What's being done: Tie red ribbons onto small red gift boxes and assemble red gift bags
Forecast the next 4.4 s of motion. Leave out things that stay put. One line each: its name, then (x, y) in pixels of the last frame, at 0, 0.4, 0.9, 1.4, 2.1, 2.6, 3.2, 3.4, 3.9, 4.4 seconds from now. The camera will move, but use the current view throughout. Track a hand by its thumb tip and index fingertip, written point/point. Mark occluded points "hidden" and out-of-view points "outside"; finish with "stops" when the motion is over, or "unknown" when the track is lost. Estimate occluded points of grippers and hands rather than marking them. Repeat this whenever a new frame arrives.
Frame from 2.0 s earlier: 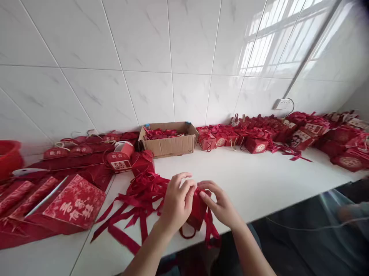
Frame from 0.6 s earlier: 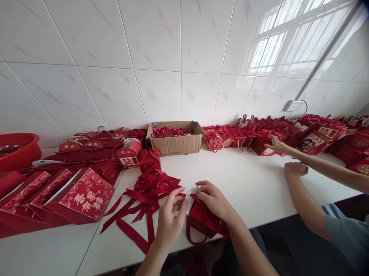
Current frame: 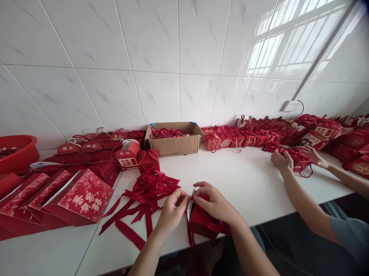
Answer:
red satin ribbon: (206, 218) (206, 203) (204, 203) (206, 204) (219, 203) (219, 206) (221, 207) (221, 206) (217, 161) (216, 174)
left hand: (190, 193)/(187, 204) (162, 188)/(162, 185) (187, 199)/(184, 200) unknown
right hand: (195, 195)/(194, 202) (224, 207)/(222, 213) (232, 200)/(234, 209) (224, 216)/(216, 218) (251, 178)/(244, 174) (238, 166)/(230, 166) (237, 158)/(231, 166) (233, 155)/(229, 161) (222, 159)/(220, 172) (232, 172)/(214, 172)

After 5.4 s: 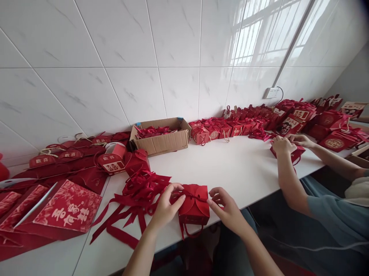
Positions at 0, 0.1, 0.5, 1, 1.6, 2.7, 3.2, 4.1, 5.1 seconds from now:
left hand: (184, 194)/(183, 190) (185, 195)/(184, 190) (187, 195)/(179, 204) (186, 196)/(173, 201) (187, 196)/(178, 188) (189, 197)/(184, 194) (188, 197)/(182, 195) (199, 187)/(199, 191) (196, 190)/(198, 194)
right hand: (210, 197)/(211, 197) (207, 196)/(210, 199) (203, 196)/(211, 205) (208, 196)/(214, 205) (197, 206)/(209, 206) (208, 195)/(216, 203) (212, 194)/(217, 203) (197, 193)/(198, 190) (195, 197)/(193, 204)

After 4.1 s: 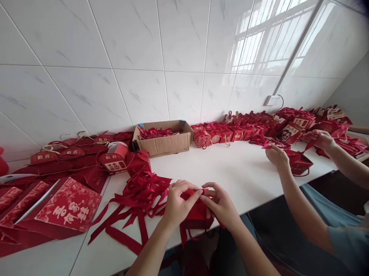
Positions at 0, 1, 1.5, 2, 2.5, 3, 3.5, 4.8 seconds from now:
small red gift box: (197, 211) (198, 213) (198, 210) (196, 212) (196, 212) (194, 216) (195, 223) (195, 223)
red satin ribbon: (196, 195) (199, 198) (195, 192) (194, 195) (195, 196) (196, 200) (198, 208) (202, 224)
left hand: (202, 190)/(202, 193) (199, 193)/(201, 197) (194, 195)/(193, 195) (191, 199)/(191, 203) (192, 194)/(193, 196) (191, 202)/(193, 204) (191, 207)/(194, 210) (189, 210)/(185, 213)
right hand: (200, 195)/(200, 193) (198, 200)/(195, 207) (198, 191)/(198, 204) (197, 199)/(195, 198) (197, 198)/(195, 208) (201, 201)/(194, 204) (207, 205)/(201, 198) (208, 213)/(190, 218)

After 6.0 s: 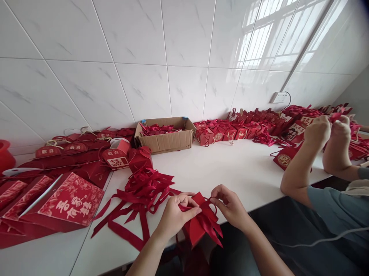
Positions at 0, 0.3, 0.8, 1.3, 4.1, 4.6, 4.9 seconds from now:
small red gift box: (198, 222) (197, 221) (198, 222) (198, 221) (234, 145) stops
red satin ribbon: (206, 211) (205, 210) (205, 208) (205, 207) (236, 138) stops
small red gift box: (141, 159) (141, 159) (141, 159) (141, 159) hidden (163, 173) (182, 202)
red satin ribbon: hidden hidden hidden hidden (210, 201) (229, 201) (251, 241)
right hand: (211, 197)/(213, 199) (210, 196)/(213, 198) (211, 192)/(222, 196) (209, 189)/(224, 195) (211, 232)/(203, 229) (241, 230)/(236, 232) (327, 162)/(270, 157)

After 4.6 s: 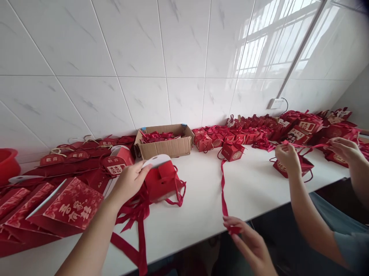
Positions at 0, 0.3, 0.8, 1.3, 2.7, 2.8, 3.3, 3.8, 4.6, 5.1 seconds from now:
small red gift box: (160, 179) (178, 210) (181, 211) (182, 213) (179, 218) (179, 217) (180, 218) (182, 223) (184, 220) (184, 219)
red satin ribbon: (225, 209) (244, 250) (207, 237) (217, 219) (193, 218) (192, 207) (197, 216) (189, 224) (183, 207) (188, 210)
left hand: (150, 165)/(151, 166) (166, 189)/(166, 197) (169, 199)/(166, 209) (166, 202)/(164, 189) (176, 192)/(181, 189) (174, 196)/(176, 187) (162, 203)/(165, 198) (165, 206)/(166, 198) (144, 205)/(141, 214) (172, 205)/(172, 209)
right hand: (236, 239)/(231, 240) (313, 169)/(262, 164) (202, 223)/(199, 229) (215, 204)/(216, 219) (186, 198)/(184, 201) (192, 196)/(191, 201) (196, 190)/(195, 200) (178, 202)/(179, 214) (203, 203)/(204, 210) (199, 227)/(203, 235)

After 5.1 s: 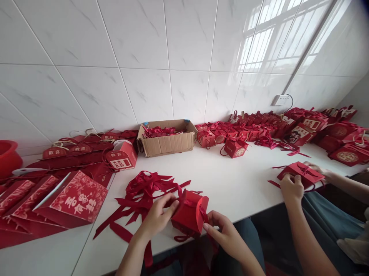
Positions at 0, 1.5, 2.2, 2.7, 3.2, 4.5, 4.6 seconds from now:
small red gift box: (190, 213) (198, 216) stops
red satin ribbon: (193, 205) (204, 207) (211, 202) (209, 205) (211, 205) (202, 180) (201, 181)
left hand: (177, 200)/(177, 204) (175, 214)/(181, 219) (163, 187)/(164, 195) (177, 176)/(183, 172) (185, 168)/(183, 167) (201, 168)/(204, 183) (200, 167)/(202, 182)
right hand: (205, 222)/(207, 229) (216, 223)/(209, 217) (235, 190)/(230, 182) (235, 177)/(230, 174) (233, 161)/(227, 167) (212, 179)/(200, 184) (216, 179)/(200, 185)

